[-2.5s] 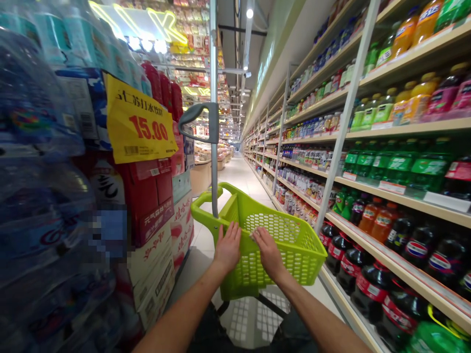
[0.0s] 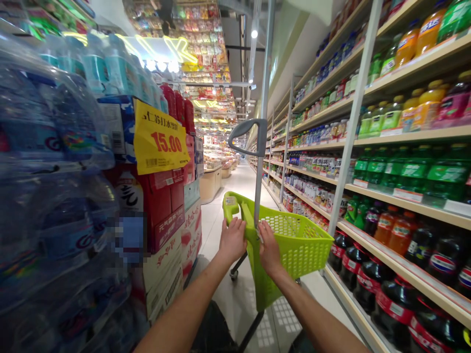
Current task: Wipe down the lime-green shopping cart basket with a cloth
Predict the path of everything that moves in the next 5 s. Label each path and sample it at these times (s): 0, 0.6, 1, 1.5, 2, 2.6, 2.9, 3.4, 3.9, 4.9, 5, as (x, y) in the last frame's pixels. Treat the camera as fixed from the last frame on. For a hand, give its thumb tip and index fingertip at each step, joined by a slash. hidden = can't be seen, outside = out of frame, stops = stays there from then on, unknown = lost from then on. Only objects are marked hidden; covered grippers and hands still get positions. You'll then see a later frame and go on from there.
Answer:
lime-green shopping cart: (276, 243) (277, 238) (272, 240) (269, 240) (260, 238) (258, 243) (258, 244) (257, 245) (260, 244) (264, 247) (264, 247)
small whitish cloth: (259, 232) (261, 242) (267, 171) (264, 174) (277, 227) (281, 225) (283, 220) (268, 230) (256, 222) (291, 230) (282, 225)
left hand: (245, 236)/(247, 222) (247, 234)/(246, 220) (247, 233)/(245, 223) (251, 235)/(247, 226) (265, 236)/(257, 220) (261, 240)/(258, 219) (263, 228)/(264, 215) (266, 234)/(267, 229) (256, 224)/(253, 212) (291, 233)/(289, 221) (279, 228)/(279, 221)
right hand: (263, 237)/(257, 221) (269, 257)/(256, 248) (274, 183)/(261, 173) (268, 184)/(258, 179) (286, 236)/(273, 227) (285, 232)/(273, 220) (282, 226)/(282, 207) (292, 237)/(282, 223) (289, 242)/(280, 229) (302, 239)/(297, 224) (304, 237)/(300, 222)

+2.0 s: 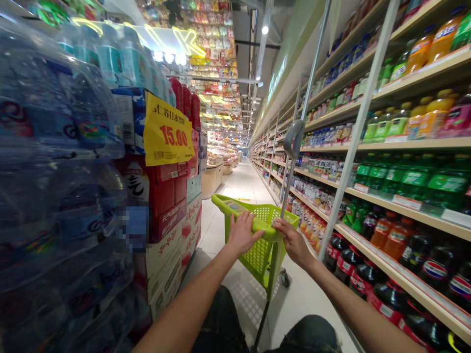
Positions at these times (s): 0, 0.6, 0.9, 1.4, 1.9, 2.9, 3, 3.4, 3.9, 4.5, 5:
lime-green shopping cart: (259, 235) (257, 240) (257, 241) (256, 241) (259, 241) (262, 244) stops
small whitish cloth: (276, 226) (280, 224) (283, 219) (267, 228) (256, 220) (290, 230) (282, 224) (296, 233) (287, 232) hidden hidden
left hand: (264, 233)/(257, 218) (260, 237)/(259, 217) (263, 226)/(265, 214) (266, 232)/(267, 227) (256, 221)/(254, 210) (290, 232)/(289, 220) (279, 227)/(279, 220) (297, 234)/(296, 226) (289, 233)/(288, 227) (284, 234)/(285, 224) (275, 227)/(279, 223)
right hand: (284, 235)/(272, 226) (284, 231)/(273, 219) (281, 225)/(283, 207) (291, 236)/(282, 222) (288, 241)/(279, 228) (300, 239)/(296, 224) (302, 237)/(299, 222) (307, 233)/(305, 221) (306, 233)/(305, 222) (308, 235)/(309, 223) (306, 231)/(306, 220)

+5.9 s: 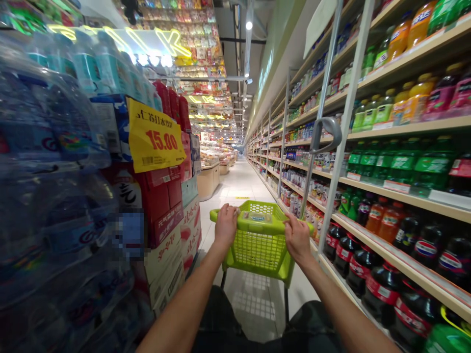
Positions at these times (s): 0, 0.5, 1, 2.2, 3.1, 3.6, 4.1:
left hand: (238, 213)/(240, 210) (235, 212)/(238, 209) (256, 215)/(258, 211) (275, 222)/(278, 218) (271, 219)/(275, 217) (265, 220)/(270, 216) (267, 222)/(270, 218)

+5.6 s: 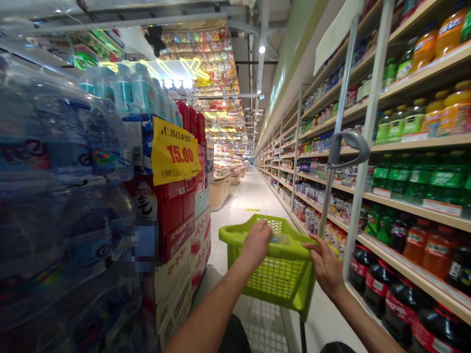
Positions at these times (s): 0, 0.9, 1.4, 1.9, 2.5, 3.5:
small whitish cloth: hidden hidden hidden hidden (263, 241) (329, 243)
left hand: (267, 234)/(272, 233) (252, 234)/(258, 233) (249, 233)/(254, 231) (240, 230)/(245, 228) (263, 255)/(259, 228) (266, 250)/(257, 233)
right hand: (312, 250)/(307, 236) (309, 248)/(308, 236) (311, 248)/(308, 236) (309, 248)/(306, 235) (257, 246)/(255, 229) (331, 250)/(322, 235)

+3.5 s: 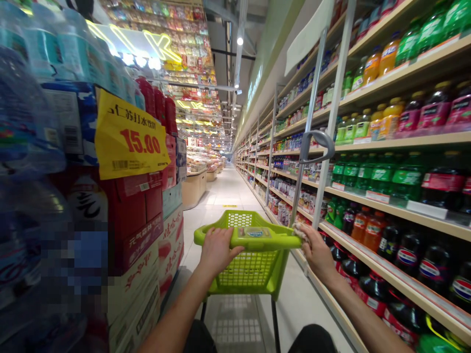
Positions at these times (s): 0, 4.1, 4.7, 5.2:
lime-green shopping cart: (245, 251) (246, 243) (249, 241) (252, 237)
small whitish cloth: (300, 234) (274, 221) (274, 227) (291, 224)
left hand: (242, 247)/(234, 230) (239, 226)/(235, 214) (266, 241)/(257, 230) (257, 238)/(255, 235)
right hand: (302, 241)/(294, 227) (277, 227)/(269, 217) (285, 232)/(277, 223) (292, 231)/(287, 220)

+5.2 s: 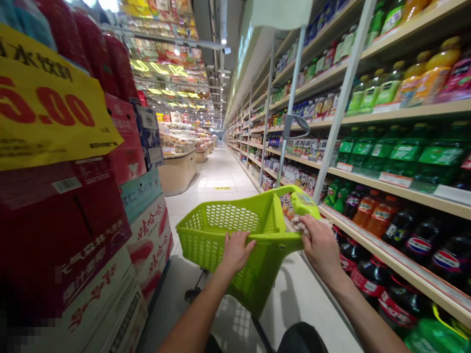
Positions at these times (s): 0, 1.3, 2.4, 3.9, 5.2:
lime-green shopping cart: (247, 240) (258, 237) (255, 240) (256, 242) (259, 240)
small whitish cloth: (299, 225) (298, 268) (303, 250) (260, 254) (223, 256)
left hand: (253, 240)/(251, 235) (259, 255)/(262, 237) (238, 263)/(239, 241) (226, 273)/(225, 247) (190, 277)/(197, 251)
right hand: (301, 234)/(293, 218) (306, 282)/(293, 268) (315, 266)/(302, 252) (272, 274)/(258, 261) (231, 278)/(217, 268)

